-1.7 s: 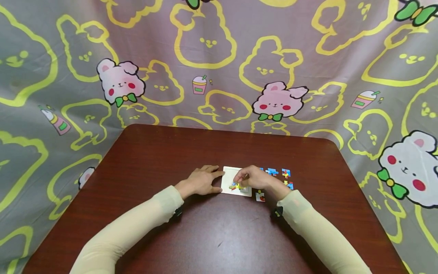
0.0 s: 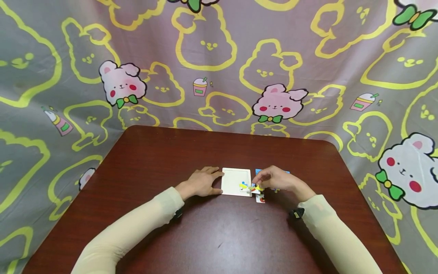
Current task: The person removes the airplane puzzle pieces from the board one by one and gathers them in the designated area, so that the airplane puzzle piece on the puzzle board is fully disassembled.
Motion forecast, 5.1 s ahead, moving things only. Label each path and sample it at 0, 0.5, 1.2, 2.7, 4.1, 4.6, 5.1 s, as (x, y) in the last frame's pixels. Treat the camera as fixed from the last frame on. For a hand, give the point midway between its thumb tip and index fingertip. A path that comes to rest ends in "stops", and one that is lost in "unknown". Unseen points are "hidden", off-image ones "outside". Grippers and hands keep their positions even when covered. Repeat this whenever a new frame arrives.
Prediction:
yellow, white and red puzzle piece: (257, 190) (266, 192) (275, 197) stops
right hand: (257, 186) (268, 190) (275, 194) (257, 185) (245, 185) stops

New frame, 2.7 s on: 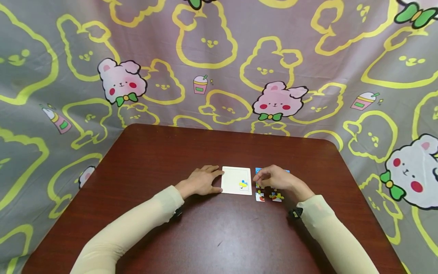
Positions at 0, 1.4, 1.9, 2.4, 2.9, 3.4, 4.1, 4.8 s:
yellow, white and blue corner puzzle piece: (244, 184) (244, 184) (243, 183) (242, 184) (243, 185) (252, 185) (270, 189) (285, 192)
right hand: (257, 184) (245, 184) (243, 183) (243, 183) (243, 183) (253, 182) (271, 185) (286, 187)

